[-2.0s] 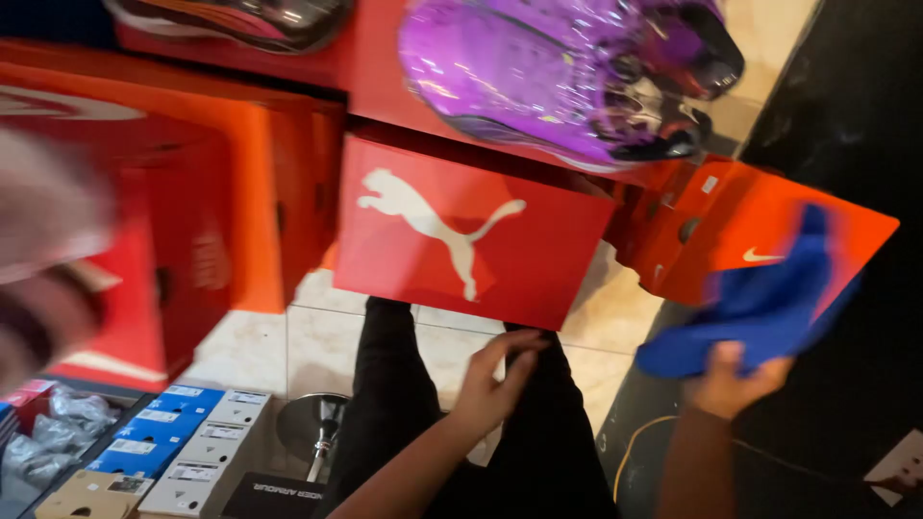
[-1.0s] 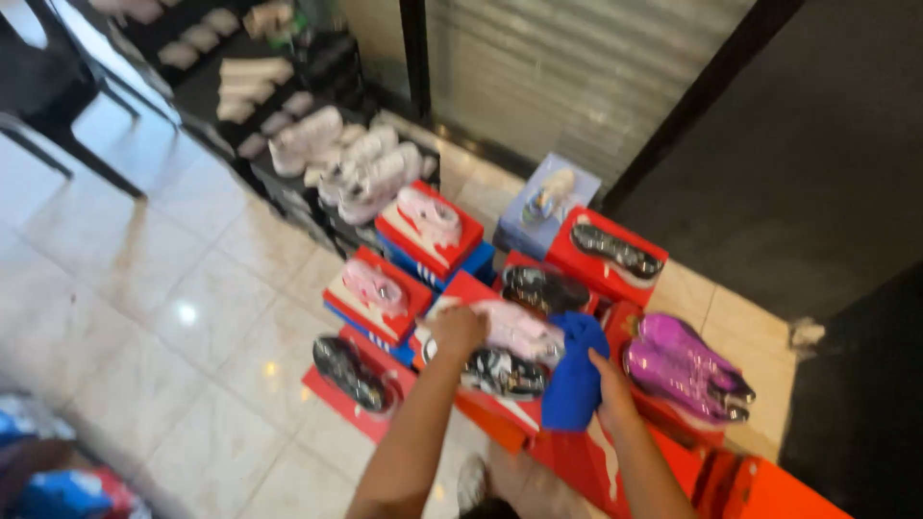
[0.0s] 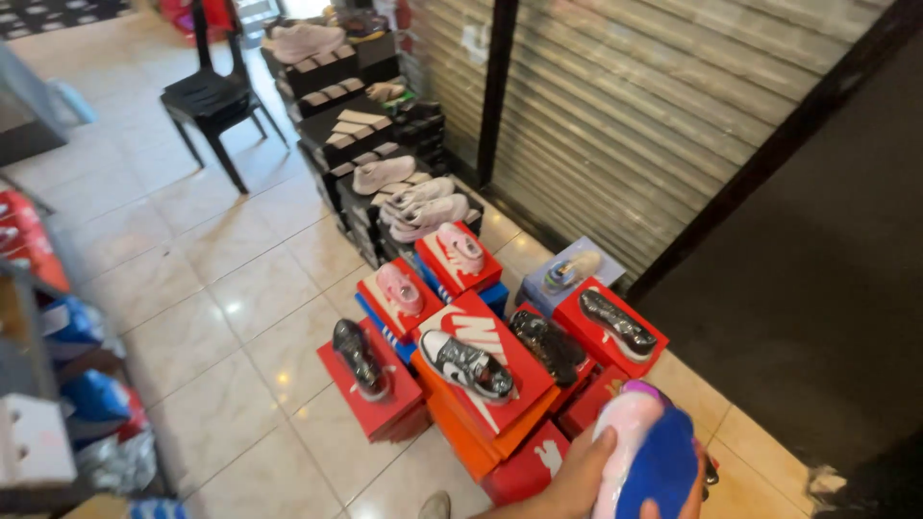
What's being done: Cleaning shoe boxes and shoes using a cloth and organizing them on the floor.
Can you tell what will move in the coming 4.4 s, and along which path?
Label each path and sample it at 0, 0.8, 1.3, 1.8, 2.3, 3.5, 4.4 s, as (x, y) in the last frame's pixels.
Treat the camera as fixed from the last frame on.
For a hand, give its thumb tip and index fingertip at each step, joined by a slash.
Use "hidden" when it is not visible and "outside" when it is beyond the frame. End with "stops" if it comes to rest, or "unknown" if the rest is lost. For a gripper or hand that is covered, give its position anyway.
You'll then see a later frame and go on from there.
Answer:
blue cloth: (663, 464) (638, 481) (652, 454) (677, 447) (661, 450) (654, 442) (689, 462)
plastic-wrapped light pink sneaker: (623, 444) (598, 470) (608, 473) (622, 488) (612, 467) hidden (638, 441)
left hand: (606, 423)/(616, 411) (600, 444)/(614, 438) (622, 450)/(607, 465) (612, 436)/(635, 436) (587, 413)/(623, 438) (635, 437)/(652, 417) (619, 428)/(600, 376)
right hand: (618, 458)/(672, 482) (632, 511)/(689, 459) (644, 467)/(696, 415) (677, 456)/(699, 416) (671, 438)/(698, 419) (628, 474)/(692, 426) (736, 414)/(711, 369)

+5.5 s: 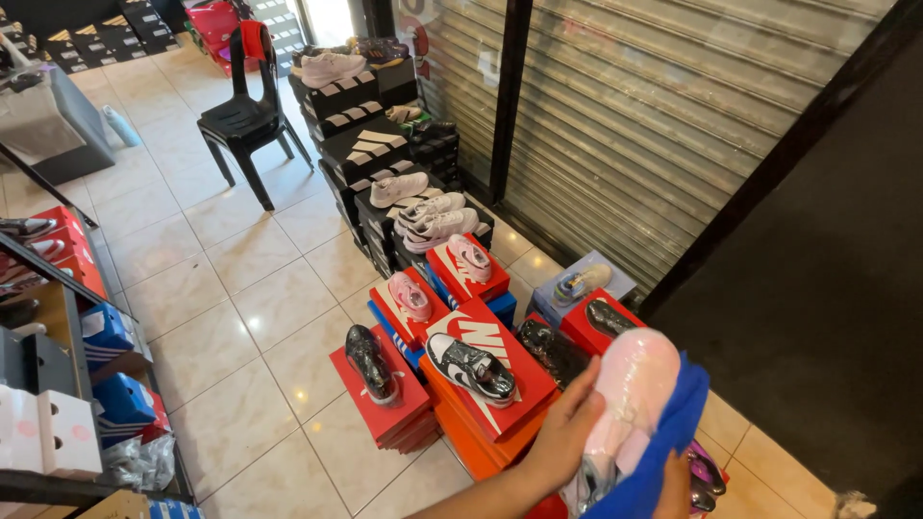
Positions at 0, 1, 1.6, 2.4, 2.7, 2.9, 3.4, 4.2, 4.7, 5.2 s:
blue cloth: hidden (603, 422) (609, 412) (683, 473) (707, 486) (685, 453) (685, 445) (704, 457) (718, 463) (752, 472)
plastic-wrapped light pink sneaker: (625, 415) (639, 370) (655, 352) (640, 403) (650, 425) (624, 429) (619, 448) (635, 458) (667, 439) (661, 494)
left hand: (602, 399)/(596, 362) (593, 417)/(612, 402) (595, 423)/(594, 425) (635, 432)/(627, 372) (621, 431)/(621, 380) (598, 423)/(602, 378) (611, 449)/(598, 417) (626, 470)/(615, 428) (637, 503)/(646, 442) (643, 487)/(645, 454)

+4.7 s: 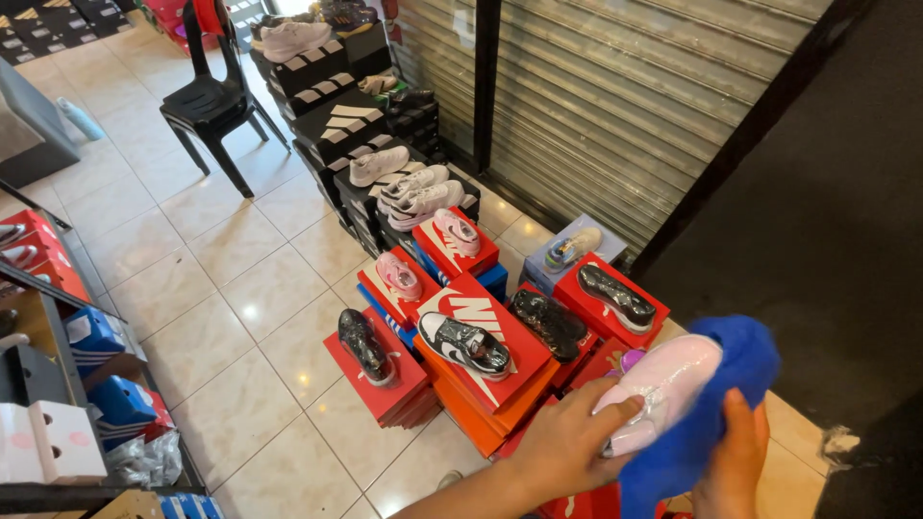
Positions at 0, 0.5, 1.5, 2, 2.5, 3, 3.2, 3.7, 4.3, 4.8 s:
blue cloth: (707, 411) (740, 417) (709, 459) (690, 450) (738, 459) (708, 500) (762, 506) outside outside outside
plastic-wrapped light pink sneaker: (656, 392) (652, 445) (671, 392) (675, 360) (687, 438) (667, 415) (689, 465) (644, 434) outside outside
left hand: (629, 457)/(636, 398) (634, 441)/(636, 408) (649, 393)/(652, 362) (674, 410)/(645, 338) (669, 462)/(680, 393) (650, 409)/(665, 384) (667, 454)/(687, 412) (638, 471)/(634, 402) outside/(708, 516) outside
right hand: (719, 400)/(736, 375) (701, 404)/(727, 374) (688, 463)/(708, 430) (647, 469)/(703, 436) (743, 449)/(748, 411) (706, 464)/(724, 421) (742, 444)/(773, 412) outside/(651, 515) outside outside

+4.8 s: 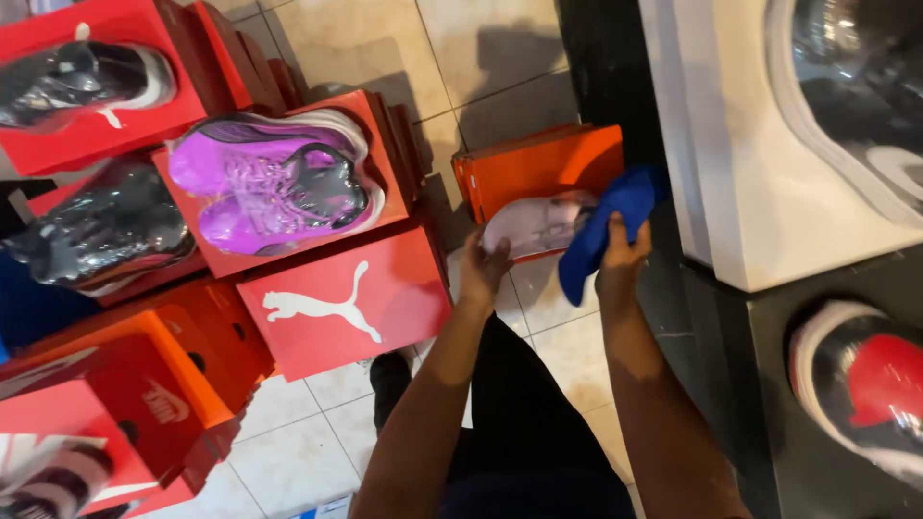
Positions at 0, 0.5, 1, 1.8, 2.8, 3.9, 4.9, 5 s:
blue cloth: (606, 231) (571, 239) (377, 336) (334, 324) (188, 454) (29, 485) outside (37, 509)
plastic-wrapped light pink sneaker: (541, 226) (521, 219) (484, 257) stops
black and white Nike sneaker: (50, 483) (50, 483) (50, 483) (50, 483) (50, 483) (9, 474) outside outside
left hand: (504, 237)/(486, 223) (477, 245)/(461, 228) (289, 381)/(276, 372) (334, 414)/(306, 384) outside outside outside outside
right hand: (611, 207)/(623, 201) (583, 229)/(608, 225) (382, 354)/(393, 311) (351, 365)/(328, 347) (166, 441)/(171, 393) outside/(46, 432) outside outside/(29, 447)

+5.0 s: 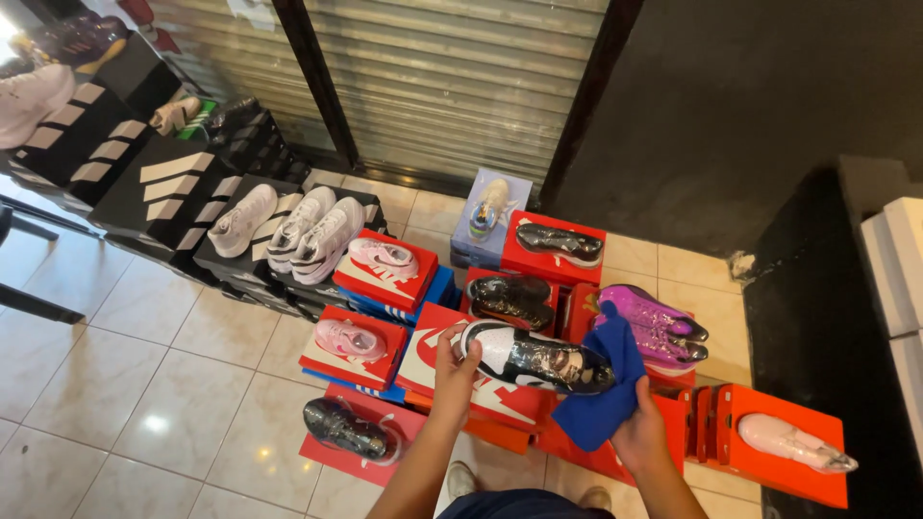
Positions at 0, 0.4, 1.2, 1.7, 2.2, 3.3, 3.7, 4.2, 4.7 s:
blue cloth: (609, 389) (648, 427) (678, 428) (681, 391) (695, 369) (718, 365) (689, 367) (695, 356) (683, 393)
black and white Nike sneaker: (534, 359) (602, 365) (626, 363) (615, 364) (672, 436) (695, 476) (677, 420) (677, 463) (668, 410)
left hand: (477, 342)/(469, 330) (546, 344)/(534, 324) (573, 375)/(583, 330) (566, 349)/(578, 328) (620, 352)/(640, 359) (672, 395)/(665, 350) (665, 390)/(641, 337) (678, 410)/(664, 364) (675, 399)/(642, 339)
right hand: (643, 376)/(618, 361) (688, 390)/(653, 382) (715, 389)/(663, 382) (711, 408)/(680, 378) (732, 419)/(694, 341) (722, 451)/(689, 379) (703, 343)/(691, 299) (690, 394)/(677, 348) (699, 374)/(679, 313)

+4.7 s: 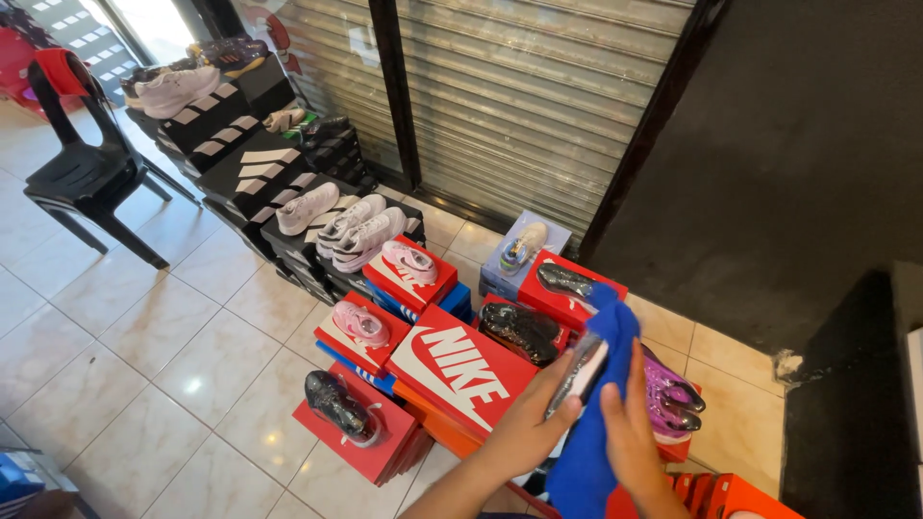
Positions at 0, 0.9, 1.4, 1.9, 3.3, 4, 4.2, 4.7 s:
blue cloth: (598, 404) (590, 371) (618, 431) (642, 372) (644, 461) (668, 356) (636, 380) (638, 406)
black and white Nike sneaker: (568, 404) (555, 336) (562, 378) (585, 411) (598, 373) (593, 420) (579, 421) (571, 434)
left hand: (576, 395)/(575, 349) (552, 370)/(532, 324) (511, 345)/(552, 337) (566, 371)/(564, 335) (556, 353)/(565, 321) (563, 439)/(565, 394) (570, 442)/(563, 381) (552, 456)/(560, 394)
right hand: (609, 383)/(615, 334) (563, 427)/(566, 386) (616, 374)/(594, 347) (641, 378)/(655, 335) (642, 380)/(597, 356) (694, 348)/(681, 323) (658, 360)/(658, 340) (653, 387)/(647, 360)

